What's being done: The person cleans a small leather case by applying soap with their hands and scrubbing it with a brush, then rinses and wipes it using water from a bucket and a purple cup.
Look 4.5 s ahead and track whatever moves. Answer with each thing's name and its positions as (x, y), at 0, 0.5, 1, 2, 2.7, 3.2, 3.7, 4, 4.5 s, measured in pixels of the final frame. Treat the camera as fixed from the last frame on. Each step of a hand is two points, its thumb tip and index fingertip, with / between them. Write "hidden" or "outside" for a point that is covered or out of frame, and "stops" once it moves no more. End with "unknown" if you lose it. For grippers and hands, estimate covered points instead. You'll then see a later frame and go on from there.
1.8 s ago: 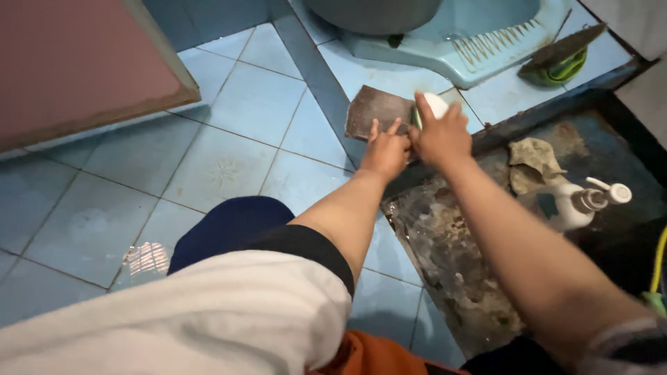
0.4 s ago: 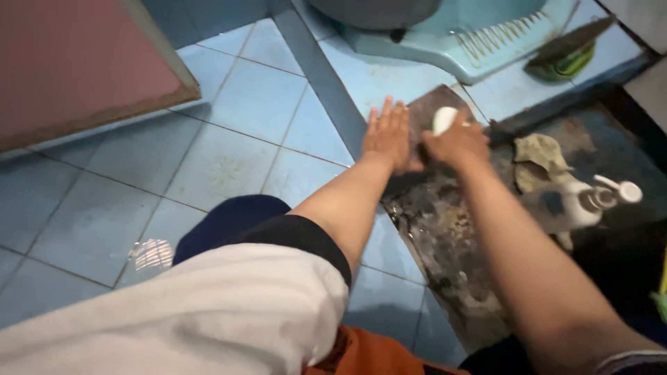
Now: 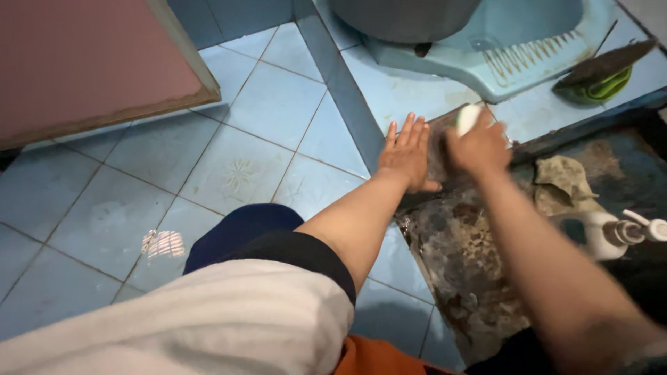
green and white scrub brush: (470, 124) (484, 119) (471, 107) (470, 130) (435, 132) (469, 114) (444, 119) (473, 115) (460, 109)
left hand: (438, 191)/(423, 124) (435, 192)/(420, 123) (435, 194)/(421, 125) (429, 192)/(414, 123) (433, 189)/(397, 122) (435, 191)/(392, 125) stops
right hand: (443, 132)/(485, 107) (456, 117)/(498, 99) (453, 110)/(492, 87) (446, 132)/(485, 116) (421, 137)/(452, 114) (437, 112)/(470, 87) (425, 118)/(452, 94) (453, 99)/(482, 83) (437, 106)/(471, 82)

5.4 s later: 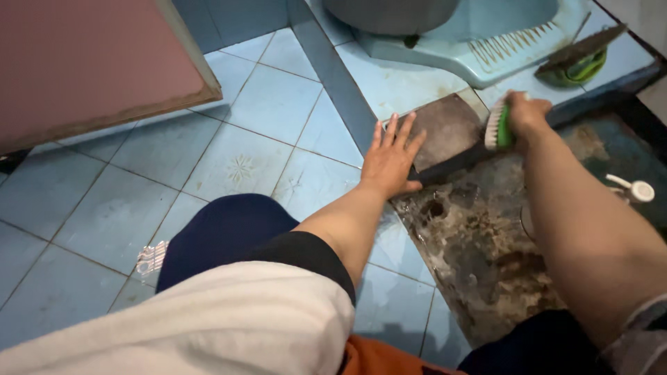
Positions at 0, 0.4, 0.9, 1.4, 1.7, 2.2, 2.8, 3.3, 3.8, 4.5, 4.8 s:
brown leather case: (443, 128) (489, 97) (445, 122) (436, 118) (423, 114) (431, 116) (422, 120) (414, 116) (451, 125) stops
green and white scrub brush: (499, 124) (558, 112) (493, 118) (476, 88) (444, 96) (472, 89) (423, 97) (429, 106) (452, 120) stops
left hand: (417, 181)/(416, 129) (451, 104)/(446, 97) (423, 123)/(401, 113) (430, 147)/(403, 110) (428, 147)/(403, 108) (428, 145)/(401, 108) (425, 147)/(398, 109) (423, 150)/(397, 111) (433, 120)/(408, 87) (549, 135)/(539, 89) (547, 141)/(538, 94)
right hand: (511, 88)/(514, 98) (587, 82)/(556, 86) (494, 88)/(515, 86) (449, 85)/(474, 63) (429, 102)/(453, 79) (445, 89)/(470, 70) (409, 101)/(434, 72) (417, 109)/(440, 84) outside outside outside

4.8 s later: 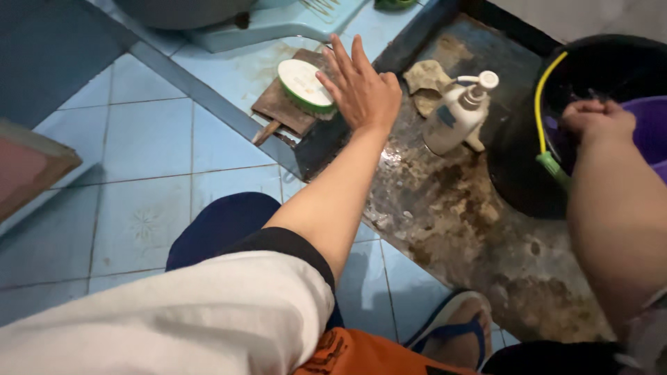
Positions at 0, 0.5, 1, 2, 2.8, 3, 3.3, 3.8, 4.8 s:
brown leather case: (294, 99) (294, 99) (294, 99) (294, 99) (294, 99) (294, 99) (294, 99) (294, 99) (302, 79)
green and white scrub brush: (306, 86) (306, 86) (306, 86) (321, 73) (329, 91) (321, 75) (272, 34) (242, 53) (234, 66)
purple cup with handle: (641, 133) (616, 130) (612, 128) (608, 18) (324, 5) (320, 0) outside (329, 6) (362, 22)
left hand: (382, 74)/(352, 35) (370, 77)/(342, 36) (371, 80)/(344, 40) (355, 83)/(318, 48) (314, 70)/(337, 71) (307, 56)/(325, 60) (286, 27)/(264, 12) (298, 75)/(286, 44) (329, 108)/(286, 66)
right hand: (605, 100)/(595, 103) (600, 114)/(594, 119) (619, 102)/(616, 109) (619, 32)/(665, 9) (331, 4)/outside (318, 10)/outside (343, 9)/outside (361, 36)/(380, 8) (395, 55)/(414, 28)

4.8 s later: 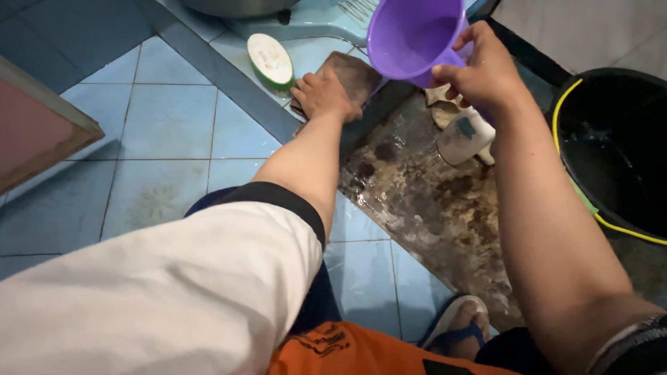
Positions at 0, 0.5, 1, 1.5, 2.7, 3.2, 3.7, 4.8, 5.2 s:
brown leather case: (344, 83) (371, 57) (395, 39) (388, 39) (364, 31) (401, 40) (394, 41) (425, 59) (419, 83)
purple cup with handle: (417, 34) (429, 20) (447, 7) (439, 3) (452, 13) (461, 10) (472, 7) (624, 158) (602, 170)
left hand: (361, 115)/(324, 70) (365, 24)/(367, 45) (371, 21)/(388, 78) (366, 25)/(382, 80) (384, 34)/(322, 37) (380, 20)/(398, 35) (374, 20)/(388, 36) (419, 92)/(381, 44) (393, 42)/(422, 62)
right hand: (438, 70)/(459, 47) (455, 46)/(479, 17) (490, 8)/(491, 17) (474, 5)/(479, 9) (470, 25)/(477, 23) unknown

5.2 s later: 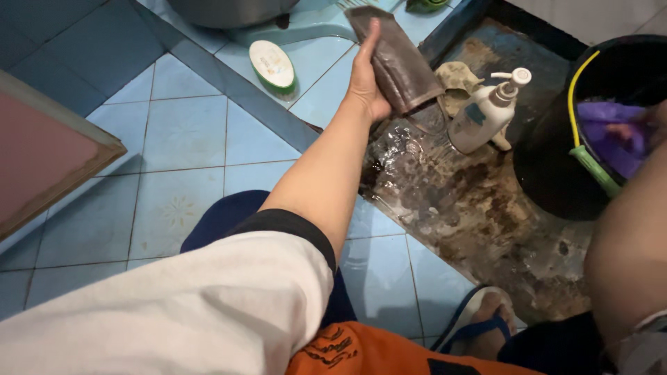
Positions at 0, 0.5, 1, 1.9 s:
brown leather case: (396, 60) (419, 98) (434, 131) (408, 122)
purple cup with handle: (615, 133) (659, 41) outside (421, 31)
left hand: (376, 26)/(408, 43) (398, 60)/(410, 82) (401, 118)/(404, 134) (383, 120)/(392, 125)
right hand: (625, 91)/(622, 101) (662, 23)/(662, 34) (472, 21)/(478, 23) (450, 65)/(476, 74)

